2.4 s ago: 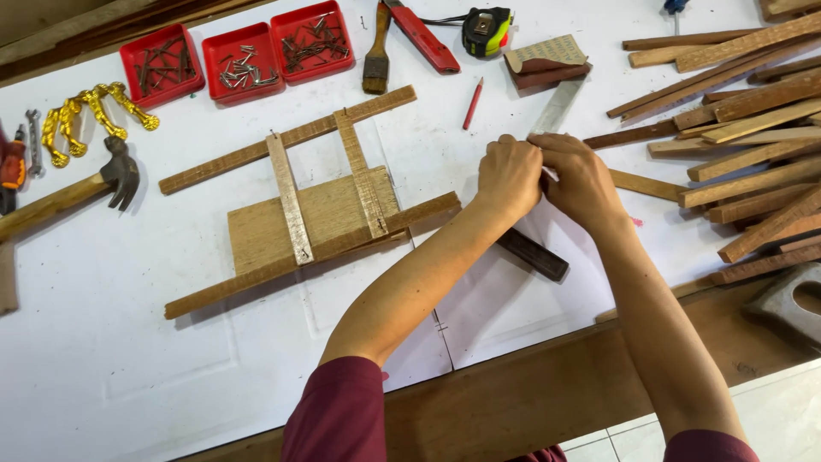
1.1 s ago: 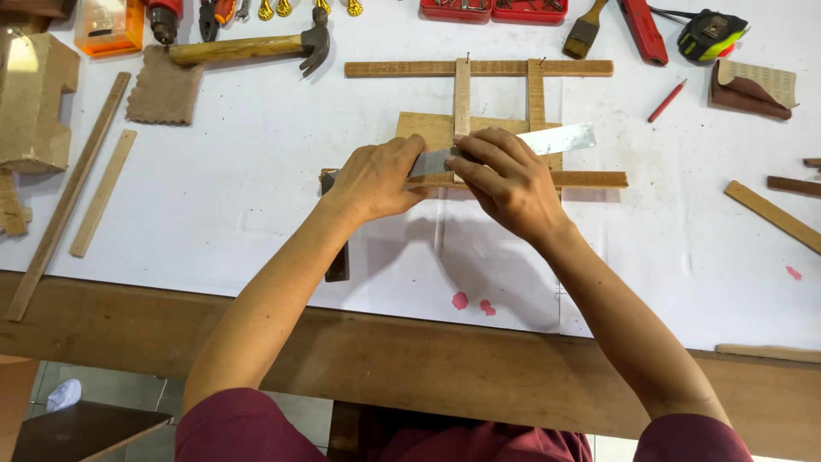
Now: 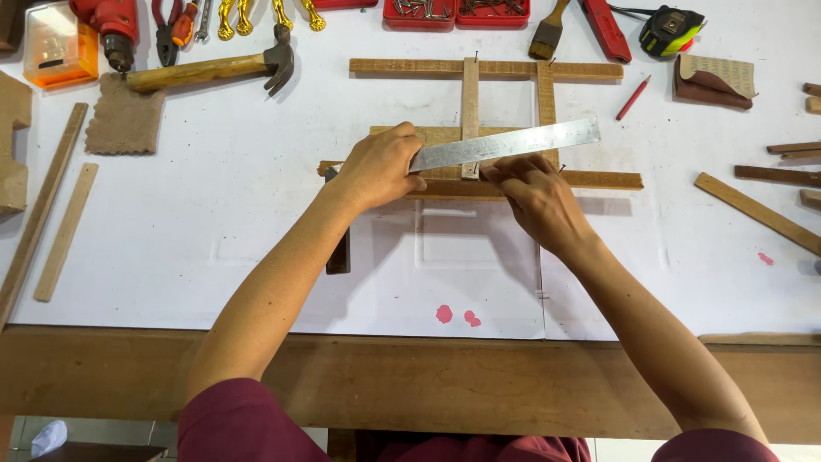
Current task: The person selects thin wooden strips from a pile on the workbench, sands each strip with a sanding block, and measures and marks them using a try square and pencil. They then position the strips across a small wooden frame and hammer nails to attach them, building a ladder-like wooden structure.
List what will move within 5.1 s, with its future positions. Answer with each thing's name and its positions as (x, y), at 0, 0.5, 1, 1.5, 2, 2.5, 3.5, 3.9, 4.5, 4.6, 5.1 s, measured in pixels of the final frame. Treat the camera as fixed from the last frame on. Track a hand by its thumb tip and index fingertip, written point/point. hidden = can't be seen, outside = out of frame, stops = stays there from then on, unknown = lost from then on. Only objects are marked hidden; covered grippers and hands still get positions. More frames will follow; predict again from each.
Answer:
metal try square with dark handle: (443, 155) (461, 152) (422, 154) (399, 179) (398, 190) stops
ladder-like wooden frame: (485, 124) (510, 119) (505, 118) (505, 118) (505, 118) (504, 122) stops
left hand: (421, 191)/(410, 163) (452, 193)/(440, 148) (411, 179)/(430, 135) (390, 198)/(414, 163) (390, 211)/(413, 168) (384, 204)/(391, 176) (368, 207)/(395, 181) (372, 202)/(395, 182) (365, 206)/(392, 168) stops
right hand: (502, 184)/(493, 180) (526, 186)/(513, 175) (516, 186)/(542, 158) (496, 197)/(519, 181) (492, 200)/(498, 191) (491, 202)/(499, 195) stops

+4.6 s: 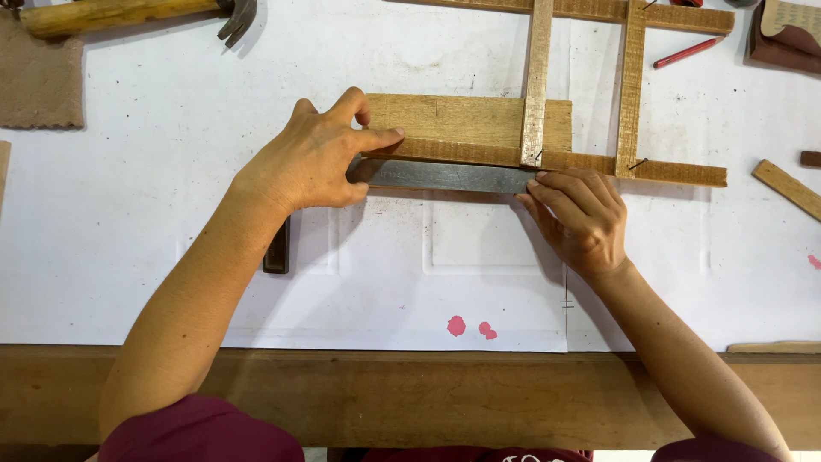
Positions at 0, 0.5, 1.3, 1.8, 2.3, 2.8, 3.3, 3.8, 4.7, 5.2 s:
metal try square with dark handle: (398, 173) (397, 173) (399, 171) (394, 171) (395, 168) (397, 167) (398, 165) (380, 173) (429, 182) (429, 182)
red pencil: (686, 53) (686, 53) (686, 53) (686, 53) (686, 53) (686, 53) (686, 53) (686, 53) (700, 21) (709, 0)
left hand: (359, 196)/(394, 139) (359, 197)/(393, 142) (366, 194)/(394, 146) (424, 191)/(443, 164) (420, 184)/(436, 159) (420, 179)/(428, 163) (427, 182)/(443, 160) (540, 138)/(560, 118) (686, 23)/(703, 6) (715, 20)/outside
right hand: (519, 195)/(533, 187) (516, 196)/(532, 184) (515, 196)/(528, 183) (515, 191)/(526, 180) (515, 187)/(526, 178) (518, 187)/(528, 176) (525, 184)/(534, 174) (593, 147)/(609, 125) (735, 59)/(738, 26) (742, 43)/outside

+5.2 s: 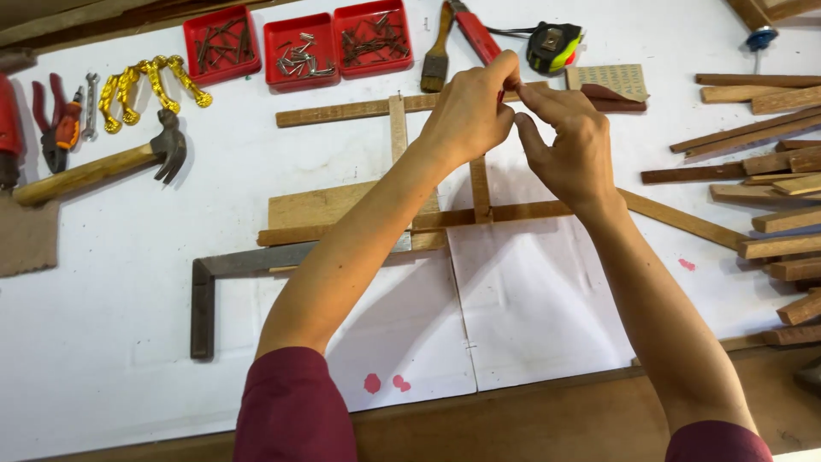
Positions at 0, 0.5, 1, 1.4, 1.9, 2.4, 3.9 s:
metal try square with dark handle: (289, 255) (289, 255) (303, 238) (302, 240) (311, 244) stops
red pencil: (502, 96) (376, 194) (340, 185) (327, 209) (332, 216) stops
left hand: (508, 108)/(510, 83) (355, 191)/(373, 169) (342, 201)/(350, 201) (332, 216)/(335, 217) (336, 223)/(339, 223) stops
right hand: (521, 120)/(521, 87) (383, 192)/(365, 162) (359, 261)/(350, 243) (360, 263)/(355, 232) (353, 265)/(362, 235) (353, 265)/(363, 240) (350, 260)/(361, 239)

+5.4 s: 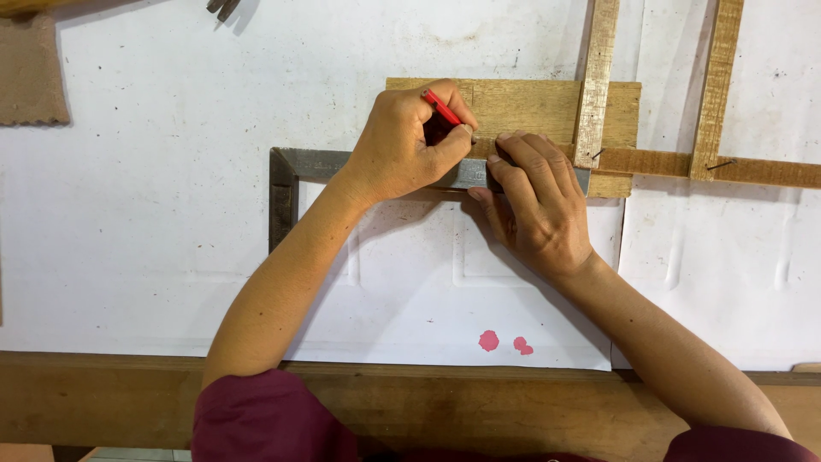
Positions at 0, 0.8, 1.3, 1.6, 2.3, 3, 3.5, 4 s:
metal try square with dark handle: (434, 173) (433, 173) (435, 175) (424, 175) (418, 196) (417, 198) (434, 204) (476, 214)
red pencil: (448, 114) (446, 108) (440, 108) (444, 149) (461, 180) (452, 184) (432, 177) (479, 191)
left hand: (461, 129)/(462, 134) (461, 121)/(462, 124) (465, 119)/(465, 122) (469, 137)/(477, 138) (460, 200)/(466, 194) (450, 205)/(459, 198) (426, 197)/(441, 190) (470, 211)/(489, 200)
right hand: (466, 189)/(495, 165) (466, 187)/(495, 164) (467, 188)/(496, 165) (470, 190)/(495, 163) (490, 214)/(495, 184) (507, 214)/(496, 192) (515, 216)/(490, 192) (566, 213)/(512, 211)

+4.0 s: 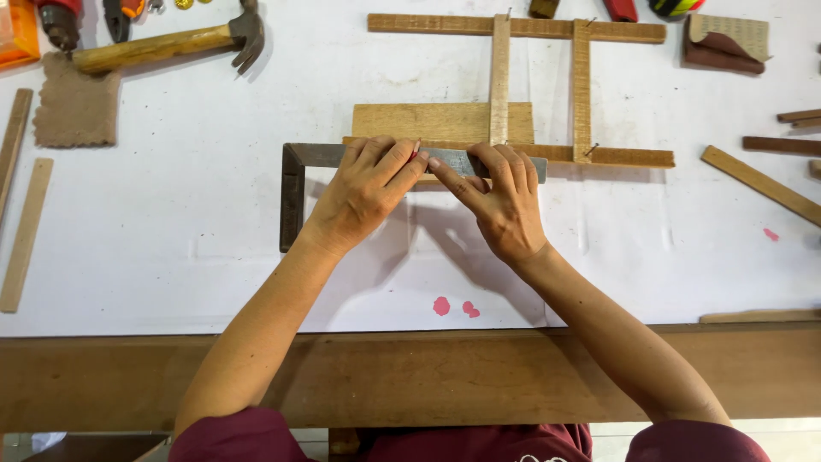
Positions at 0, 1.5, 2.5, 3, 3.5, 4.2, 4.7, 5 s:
metal try square with dark handle: (410, 160) outside outside outside stops
red pencil: (414, 157) hidden hidden hidden (708, 97) stops
left hand: (410, 169)/(419, 155) outside (779, 10)/(790, 12) (703, 71)/(724, 65) (713, 50)/(739, 42) (402, 146)/(402, 127) (275, 208)/(273, 193) (167, 228)/(153, 213)
right hand: (475, 173)/(433, 159) outside outside (749, 82)/(761, 45) (737, 68)/(769, 14) (411, 146)/(387, 98) (287, 209)/(247, 178) (187, 228)/(129, 206)

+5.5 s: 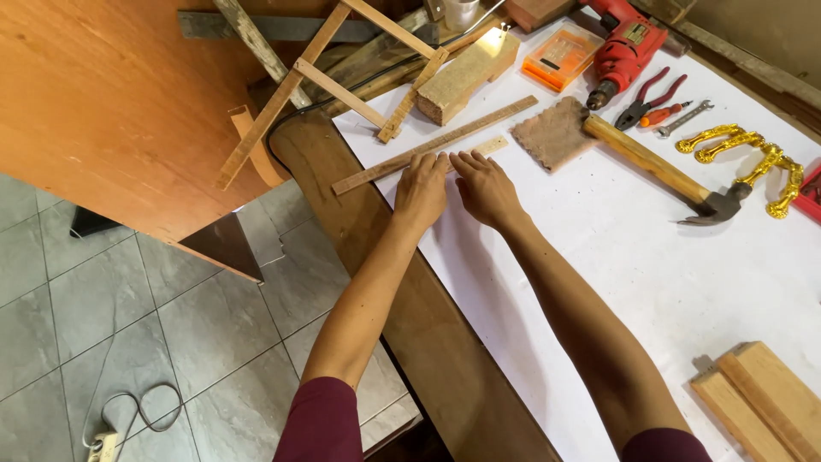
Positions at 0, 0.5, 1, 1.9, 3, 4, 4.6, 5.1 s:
short pale wooden strip: (464, 157) (482, 156) (710, 226) outside outside (810, 389) stops
left hand: (438, 177)/(443, 154) (445, 187)/(452, 169) (603, 252)/(622, 222) (755, 379)/(758, 369) (728, 400)/(738, 363) (719, 395)/(721, 371) stops
right hand: (461, 180)/(452, 153) (469, 191)/(464, 166) (624, 250)/(644, 216) (797, 419)/(812, 395) (744, 427)/(760, 399) (720, 410)/(741, 376) stops

